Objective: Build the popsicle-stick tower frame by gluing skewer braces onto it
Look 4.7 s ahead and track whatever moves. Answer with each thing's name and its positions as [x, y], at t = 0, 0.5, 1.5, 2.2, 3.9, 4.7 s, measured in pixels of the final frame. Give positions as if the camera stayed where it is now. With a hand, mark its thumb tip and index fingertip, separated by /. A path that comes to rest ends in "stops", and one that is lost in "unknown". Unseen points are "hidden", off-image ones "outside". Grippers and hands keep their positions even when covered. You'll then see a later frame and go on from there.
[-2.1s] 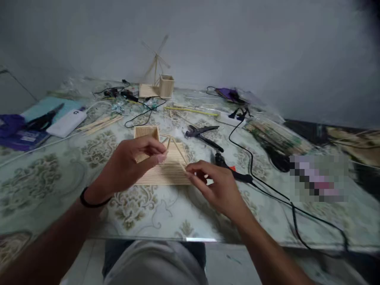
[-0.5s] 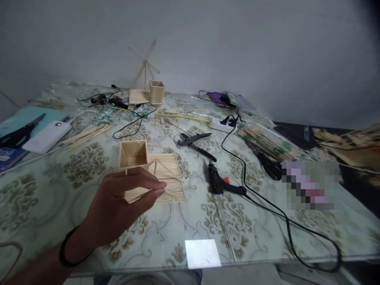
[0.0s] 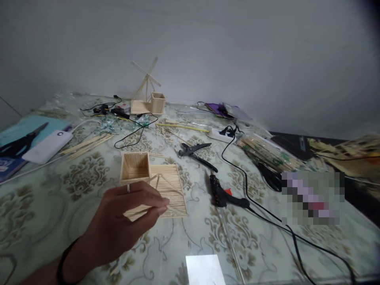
wooden skewer: hidden hidden [186, 168] [191, 196] hidden [179, 215]
left hand: [163, 202]/[169, 210] [162, 198]/[166, 203] [163, 200]/[169, 206] stops

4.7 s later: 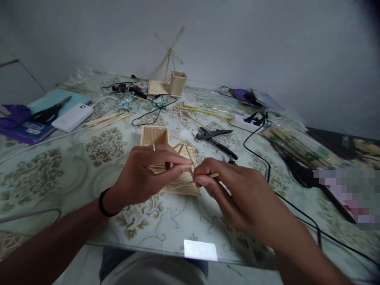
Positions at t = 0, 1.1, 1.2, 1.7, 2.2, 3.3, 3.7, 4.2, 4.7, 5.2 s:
wooden skewer: [205, 179] [198, 177] [196, 177] [197, 178] [195, 183] [194, 179] [189, 178] [190, 174] [182, 171] [180, 167]
left hand: [188, 164]/[193, 170] [185, 162]/[191, 171] [185, 162]/[191, 171] [185, 162]/[190, 169] [186, 162]/[192, 167] [184, 162]/[191, 168] [183, 161]/[189, 169] [186, 162]/[188, 167] [179, 164]/[186, 167] [184, 168]/[183, 169]
right hand: [194, 176]/[199, 187] [188, 175]/[190, 185] [186, 176]/[188, 184] [187, 177]/[188, 185] [187, 182]/[188, 192] [186, 179]/[188, 189] [184, 175]/[187, 178] [188, 165]/[196, 161] [179, 169]/[184, 164] [192, 165]/[177, 158]

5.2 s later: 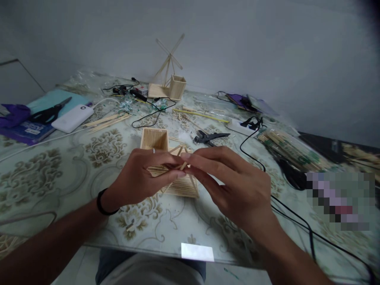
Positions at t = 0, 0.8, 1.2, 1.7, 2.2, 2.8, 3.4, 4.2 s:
wooden skewer: [180, 169] [181, 168] [182, 167] [189, 167] [190, 166] [186, 170] [188, 166] [188, 167]
black hot glue gun: hidden hidden hidden hidden hidden [238, 183] [275, 199] [198, 213]
left hand: [184, 169]/[183, 170] [187, 170]/[187, 166] [187, 170]/[185, 171] [193, 171]/[187, 173] [194, 170]/[188, 172] [190, 168]/[188, 175] stops
right hand: [192, 167]/[178, 159] [189, 171]/[186, 159] [188, 174]/[186, 166] [193, 166]/[188, 168] [193, 162]/[188, 168] [248, 190]/[241, 178] [253, 200]/[262, 207] [191, 214]/[193, 218]

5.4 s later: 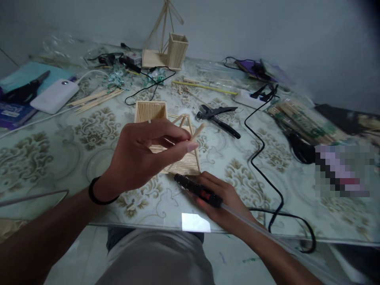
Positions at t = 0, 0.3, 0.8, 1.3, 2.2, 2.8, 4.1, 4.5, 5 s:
black hot glue gun: [199, 190] [199, 191] [257, 160] hidden hidden hidden hidden hidden hidden
right hand: [191, 192]/[188, 191] [190, 193]/[191, 195] [254, 166]/[255, 161] [206, 130]/[208, 122] [183, 131]/[193, 137] [185, 134]/[194, 139] [184, 137]/[194, 139] [185, 137]/[195, 139] [188, 139]/[194, 137]

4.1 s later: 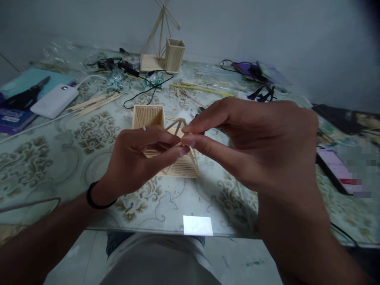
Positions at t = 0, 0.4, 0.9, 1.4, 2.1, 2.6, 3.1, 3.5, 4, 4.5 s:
wooden skewer: [180, 142] [180, 142] [184, 142] [181, 143] [176, 151] [174, 155] [175, 153] [173, 155] [175, 158] [176, 154]
black cutting pliers: [228, 102] [228, 102] [228, 102] [228, 102] [228, 102] [218, 111] [214, 112] [228, 96] hidden [216, 135]
left hand: [185, 149]/[186, 151] [189, 146]/[186, 152] [186, 145]/[184, 153] [182, 146]/[182, 153] [181, 148]/[180, 157] [179, 144]/[179, 155] [178, 145]/[182, 155] [180, 146]/[180, 160] [177, 147]/[178, 161] [178, 148]/[181, 158]
right hand: [179, 141]/[188, 143] [179, 142]/[189, 144] [182, 144]/[187, 142] [187, 138]/[182, 143] [276, 138]/[275, 139] [216, 131]/[214, 110] [220, 120]/[202, 106] [235, 111]/[228, 101] [233, 145]/[223, 131] [219, 140]/[209, 130]

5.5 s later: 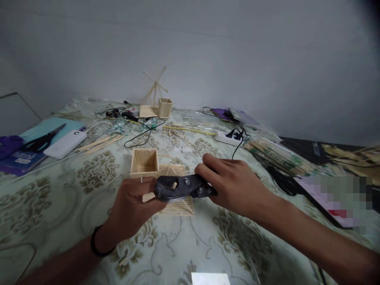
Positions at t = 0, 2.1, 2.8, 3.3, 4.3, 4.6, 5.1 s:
black hot glue gun: [238, 195] [238, 195] [269, 187] [262, 164] [222, 177] stops
black cutting pliers: [185, 187] [203, 155] stops
left hand: [164, 193]/[164, 207] [171, 187]/[178, 192] [170, 186]/[176, 193] [171, 187]/[174, 194] [173, 187]/[170, 198] [173, 188]/[171, 197] [172, 189]/[172, 196]
right hand: [212, 177]/[200, 177] [280, 203]/[288, 229] [257, 193]/[253, 195] [223, 180]/[234, 178] [198, 198]/[214, 197] [198, 197]/[218, 196] [199, 190]/[222, 193]

